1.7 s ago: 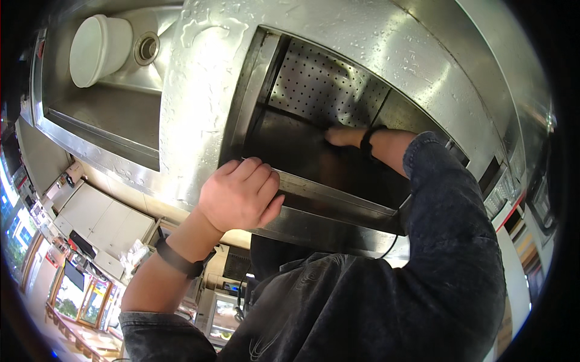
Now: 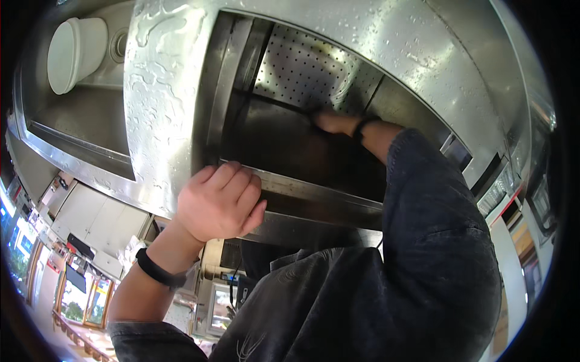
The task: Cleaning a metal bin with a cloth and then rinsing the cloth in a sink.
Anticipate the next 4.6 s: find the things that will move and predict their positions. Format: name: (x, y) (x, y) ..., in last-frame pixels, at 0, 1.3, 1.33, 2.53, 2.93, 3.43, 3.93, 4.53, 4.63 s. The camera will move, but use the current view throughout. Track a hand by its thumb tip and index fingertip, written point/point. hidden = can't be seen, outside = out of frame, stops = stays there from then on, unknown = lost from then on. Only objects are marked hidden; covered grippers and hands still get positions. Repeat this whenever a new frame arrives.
blue cleaning cloth: (314, 119) (357, 127) (359, 127) (390, 84) (397, 87) (384, 106) (375, 127) (375, 133) (380, 147)
left hand: (263, 202)/(261, 182) (268, 198)/(258, 190) (268, 197)/(259, 189) (267, 200)/(260, 193) (269, 203)/(262, 195) (264, 201)/(259, 191) (259, 201)/(258, 182) (262, 192)/(254, 185) (261, 193)/(252, 189)
right hand: (318, 120)/(315, 124) (379, 114)/(381, 113) (374, 120)/(376, 119) (390, 101)/(394, 98) (394, 106)/(399, 101) (392, 113)/(395, 109) (372, 125)/(373, 122) (376, 137)/(381, 133) (384, 156)/(388, 151)

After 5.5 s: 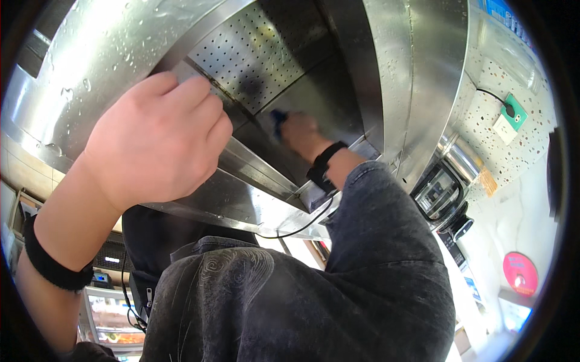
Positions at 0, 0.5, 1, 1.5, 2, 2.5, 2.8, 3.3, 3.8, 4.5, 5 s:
blue cleaning cloth: (279, 122) (341, 110) (267, 112) (268, 100) (287, 78) (278, 93) (344, 65) (288, 93) (311, 98) (316, 103) (321, 140)
left hand: (194, 147)/(199, 122) (195, 154)/(200, 131) (185, 168)/(194, 140) (183, 146)/(193, 114) (189, 134)/(198, 106) (184, 139)/(192, 111) (190, 144)/(199, 120) (188, 152)/(194, 122) (200, 143)/(198, 128) (200, 135)/(199, 122) (197, 133)/(191, 130)
right hand: (293, 126)/(292, 123) (325, 134)/(328, 132) (273, 115)/(276, 114) (270, 108)/(273, 109) (280, 101)/(284, 100) (279, 105)/(283, 104) (321, 76)/(324, 78) (288, 114)/(293, 111) (312, 114)/(313, 113) (316, 126)/(314, 126) (314, 162)/(315, 160)

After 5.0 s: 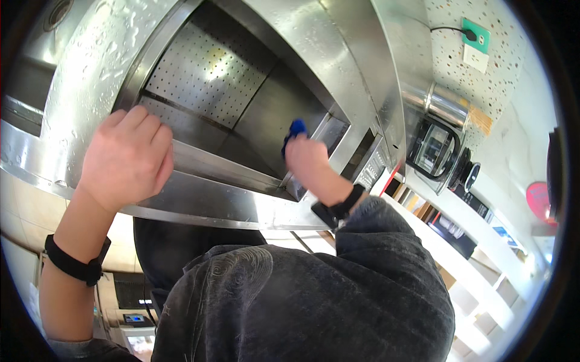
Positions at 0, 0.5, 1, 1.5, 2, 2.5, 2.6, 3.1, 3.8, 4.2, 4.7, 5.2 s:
blue cleaning cloth: (295, 132) (275, 162) (238, 154) (228, 151) (160, 98) (206, 132) (245, 106) (280, 85) (255, 129) (254, 132) (280, 82) (200, 13)
sliding steel bin lid: hidden hidden hidden hidden hidden hidden hidden (272, 51) (260, 73) (262, 72) (271, 53) hidden
left hand: (162, 148)/(155, 147) (156, 140)/(159, 130) (160, 142)/(167, 118) (163, 143)/(173, 102) (175, 149)/(176, 93) (167, 146)/(153, 136) (169, 144)/(152, 139) (167, 139)/(151, 141) (170, 138)/(167, 123) (169, 138)/(168, 120) (167, 139)/(168, 121) (164, 139)/(160, 126)
right hand: (295, 154)/(296, 152) (281, 163)/(287, 162) (235, 168)/(242, 160) (226, 165)/(235, 157) (153, 140)/(156, 133) (209, 124)/(206, 117) (252, 99)/(245, 83) (304, 81)/(293, 64) (278, 115)/(264, 102) (274, 117)/(260, 105) (299, 74)/(289, 62) (222, 25)/(222, 13)

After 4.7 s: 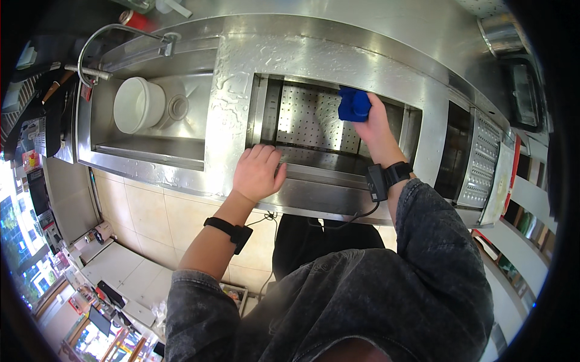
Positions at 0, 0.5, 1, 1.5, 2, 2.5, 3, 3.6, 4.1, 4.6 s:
blue cleaning cloth: (353, 104) (277, 84) (312, 94) (267, 86) (404, 112) (389, 103) (265, 80) (292, 90) (265, 105) (260, 147)
left hand: (282, 165)/(280, 154) (281, 165)/(277, 158) (282, 165)/(278, 158) (280, 171)/(276, 161) (282, 164)/(280, 161) (282, 161)/(278, 163) (278, 170)/(276, 164) (281, 162)/(276, 164) (280, 165)/(274, 168) (279, 169)/(275, 172)
right hand: (363, 91)/(351, 86) (296, 85)/(290, 77) (330, 90)/(328, 84) (263, 84)/(275, 86) (409, 110)/(398, 105) (395, 100)/(388, 94) (261, 75)/(265, 87) (292, 83)/(302, 94) (259, 99)/(269, 103) (257, 156)/(265, 159)

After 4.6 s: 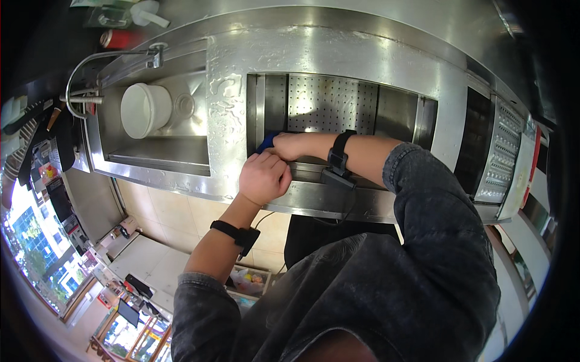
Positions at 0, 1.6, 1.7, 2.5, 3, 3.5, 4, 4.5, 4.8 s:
blue cleaning cloth: (268, 142) (256, 170) (246, 167) (176, 106) (171, 91) (186, 87) (190, 102) (185, 106) (146, 114)
metal faucet handle: (90, 108) (90, 108) (90, 108) (92, 108) (95, 95) stops
left hand: (286, 168)/(281, 171) (172, 148)/(173, 142) (163, 143)/(164, 138) (108, 93)/(103, 94) (109, 85)/(114, 89) (113, 95)/(117, 95) (184, 94)/(202, 102) (176, 91)/(182, 88) (143, 102)/(153, 92)
right hand: (265, 152)/(275, 153) (282, 173)/(258, 147) (263, 168)/(247, 146) (176, 102)/(178, 97) (170, 84)/(175, 80) (193, 76)/(194, 75) (194, 88)/(193, 85) (196, 95)/(196, 98) (193, 96)/(210, 92)

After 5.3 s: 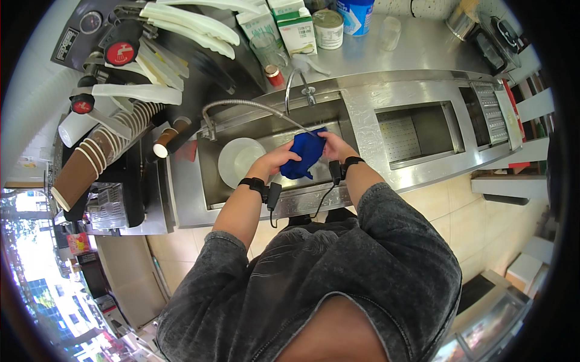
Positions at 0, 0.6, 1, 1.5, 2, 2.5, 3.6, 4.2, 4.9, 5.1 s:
blue cleaning cloth: (304, 154) (310, 153) (314, 139) (317, 145) (307, 144) (297, 146) (293, 149) (289, 140) (297, 146) (303, 144)
left hand: (301, 159)/(306, 143) (303, 149)/(304, 145) (300, 132)/(315, 135) (310, 132)/(317, 136) (286, 136)/(292, 140) (297, 131)/(299, 137) (292, 139)/(292, 132) (278, 130)/(284, 133) (289, 135)/(292, 140) (287, 136)/(289, 138)
right hand: (320, 130)/(314, 136) (319, 128)/(313, 135) (308, 136)/(310, 138) (315, 122)/(326, 126) (298, 138)/(299, 141) (305, 128)/(307, 133) (310, 131)/(320, 133) (306, 132)/(296, 137) (314, 135)/(301, 145) (321, 135)/(313, 136)

